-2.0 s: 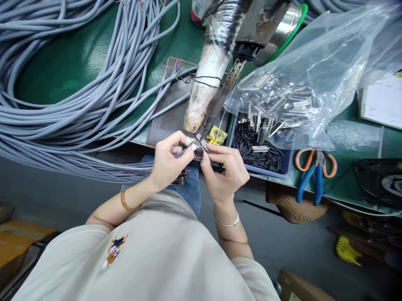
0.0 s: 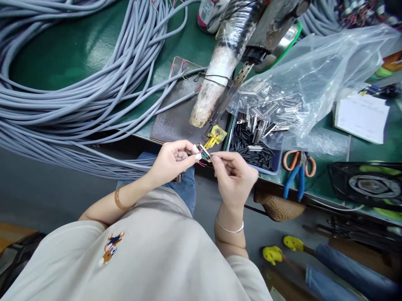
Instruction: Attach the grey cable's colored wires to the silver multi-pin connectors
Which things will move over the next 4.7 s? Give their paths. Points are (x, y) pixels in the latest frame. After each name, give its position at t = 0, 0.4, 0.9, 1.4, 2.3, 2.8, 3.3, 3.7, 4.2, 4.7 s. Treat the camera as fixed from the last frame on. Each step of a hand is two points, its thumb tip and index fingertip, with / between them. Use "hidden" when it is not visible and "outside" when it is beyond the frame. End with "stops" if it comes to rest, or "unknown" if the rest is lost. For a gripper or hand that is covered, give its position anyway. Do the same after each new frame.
silver multi-pin connector: (204, 151) (203, 151) (203, 155) (201, 154) (199, 156) (199, 157) (207, 154) (205, 148) (202, 141) (202, 140)
grey cable with colored wires: (185, 160) (184, 161) (185, 164) (184, 165) (178, 158) (183, 162) (184, 159) (184, 155) (182, 152) (183, 148)
thin solder wire: (234, 134) (233, 136) (234, 140) (231, 137) (240, 137) (240, 145) (261, 155) (229, 131) (227, 131) (231, 130)
left hand: (205, 160)/(197, 157) (204, 162)/(201, 160) (198, 164)/(200, 163) (199, 167)/(199, 164) (188, 165)/(182, 162) (209, 171)/(195, 164) (208, 163)/(194, 158) (206, 155)/(193, 155) (201, 152)/(192, 151) (204, 149)/(190, 149)
right hand: (212, 157)/(209, 158) (206, 160)/(204, 162) (206, 166)/(203, 162) (205, 162)/(201, 160) (237, 165)/(233, 153) (206, 166)/(201, 155) (281, 184)/(292, 172) (211, 159)/(213, 161) (203, 155)/(202, 156) (223, 157)/(227, 152)

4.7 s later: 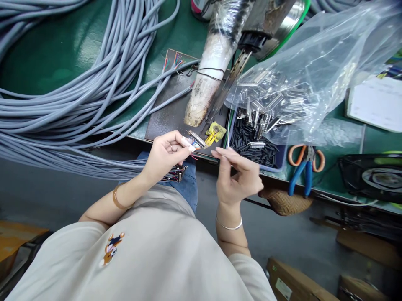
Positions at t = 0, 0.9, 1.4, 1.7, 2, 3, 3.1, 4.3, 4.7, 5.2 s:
thin solder wire: (229, 128) (224, 122) (225, 121) (225, 120) (225, 119) (237, 139) (235, 126) (224, 117) (223, 117) (232, 125)
left hand: (200, 150)/(185, 149) (198, 145)/(189, 144) (195, 142)/(188, 142) (194, 142)/(188, 142) (194, 141)/(189, 141) (195, 149)/(187, 148) (195, 148)/(188, 147) (198, 140)/(189, 141) (196, 141)/(187, 141) (194, 146)/(188, 143)
right hand: (221, 156)/(225, 152) (203, 149)/(203, 156) (203, 147)/(205, 155) (202, 147)/(205, 154) (203, 145)/(206, 152) (243, 164)/(256, 156) (241, 155)/(257, 146) (206, 145)/(208, 147) (203, 146)/(206, 150) (221, 150)/(219, 148)

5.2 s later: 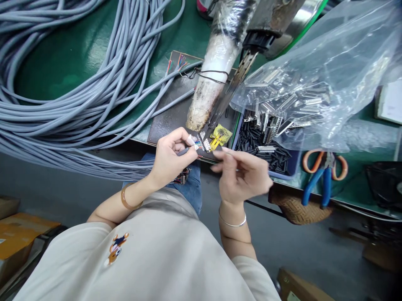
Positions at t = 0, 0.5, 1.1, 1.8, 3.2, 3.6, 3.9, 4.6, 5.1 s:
silver multi-pin connector: (205, 142) (202, 143) (206, 139) (203, 143) (204, 148) (206, 140) (205, 145) (208, 161) (203, 154)
grey cable with colored wires: (182, 152) (180, 153) (182, 151) (179, 155) (180, 153) (182, 151) (181, 152) (180, 172) (179, 165)
thin solder wire: (236, 130) (228, 128) (230, 123) (226, 125) (228, 128) (229, 123) (229, 126) (235, 133) (236, 137)
left hand: (196, 151)/(190, 148) (196, 152)/(189, 149) (197, 147)/(192, 146) (199, 151)/(187, 149) (198, 153)/(187, 151) (198, 148)/(190, 146) (196, 151)/(189, 149) (204, 178)/(204, 170) (201, 166)/(192, 166)
right hand: (223, 155)/(222, 153) (207, 157)/(207, 159) (207, 152)/(209, 155) (208, 156)/(208, 159) (207, 162)/(208, 165) (204, 157)/(205, 160) (204, 160)/(205, 164) (215, 158)/(218, 164) (230, 160)/(227, 160)

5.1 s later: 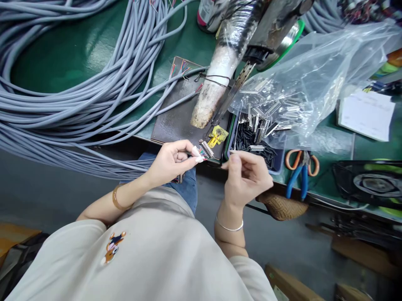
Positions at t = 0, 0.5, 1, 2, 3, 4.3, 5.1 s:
silver multi-pin connector: (207, 150) (206, 148) (206, 146) (206, 144) (205, 146) (206, 137) (205, 138)
grey cable with colored wires: (184, 160) (184, 158) (184, 153) (184, 154) (184, 155) (185, 147) (186, 147)
thin solder wire: (236, 135) (240, 138) (231, 130) (238, 141) (231, 136) (230, 126) (229, 125)
left hand: (205, 160)/(195, 160) (205, 158)/(196, 157) (207, 153)/(194, 151) (206, 155)/(195, 154) (204, 154)/(195, 155) (202, 145)/(196, 144) (202, 146)/(196, 146)
right hand: (231, 155)/(228, 155) (228, 158)/(225, 157) (209, 157)/(211, 156) (235, 161)/(242, 156) (207, 156)/(206, 158) (207, 150)/(208, 151) (209, 150)/(210, 153)

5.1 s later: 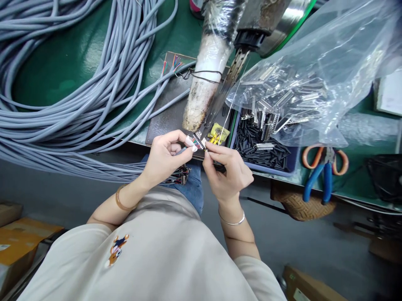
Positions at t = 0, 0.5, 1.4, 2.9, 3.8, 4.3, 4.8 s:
silver multi-pin connector: (199, 140) (199, 140) (198, 141) (208, 170) (203, 176) (211, 163) (205, 157)
grey cable with colored wires: (179, 151) (178, 152) (179, 153) (179, 180) (178, 175) (181, 164) (177, 164)
thin solder wire: (225, 125) (223, 125) (223, 125) (236, 148) hidden hidden (241, 136)
small black heat-shrink sleeve: hidden hidden hidden hidden hidden (271, 135) (214, 163)
left hand: (197, 150)/(190, 150) (195, 146)/(190, 149) (194, 147)/(191, 151) (190, 177)/(199, 176) (204, 179)/(191, 173) (208, 169)/(197, 162) (198, 163)/(196, 161)
right hand: (205, 153)/(205, 158) (202, 151)/(200, 155) (200, 153)/(201, 158) (219, 172)/(217, 176) (255, 134)/(251, 135) (273, 138)/(270, 138) (220, 162)/(213, 164)

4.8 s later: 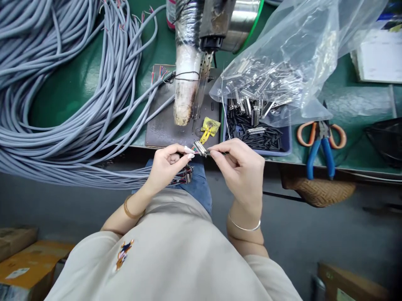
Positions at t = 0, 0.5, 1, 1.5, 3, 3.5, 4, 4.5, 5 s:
silver multi-pin connector: (200, 149) (200, 149) (198, 147) (200, 154) (190, 140) (190, 136) (193, 131) (192, 131) (191, 135)
grey cable with colored wires: (176, 160) (176, 162) (177, 163) (182, 166) (174, 154) (173, 144) stops
thin solder wire: (227, 123) (222, 125) (216, 129) (218, 127) (213, 123) (209, 118) (208, 114) (204, 112) (220, 119)
small black heat-shrink sleeve: (208, 152) (206, 152) (191, 156) (199, 161) hidden hidden hidden hidden hidden
left hand: (194, 155)/(192, 154) (193, 157)/(194, 155) (190, 164)/(192, 153) (195, 166)/(196, 168) (190, 152)/(183, 152) (189, 143)/(180, 143) (190, 136)/(180, 137) (189, 138)/(177, 139) (190, 141)/(181, 140)
right hand: (213, 150)/(208, 153) (210, 149)/(207, 155) (192, 158)/(195, 159) (203, 152)/(198, 147) (199, 150)/(200, 151) (207, 147)/(206, 143) (201, 143)/(200, 145) (197, 139)/(192, 140) (228, 143)/(235, 129)

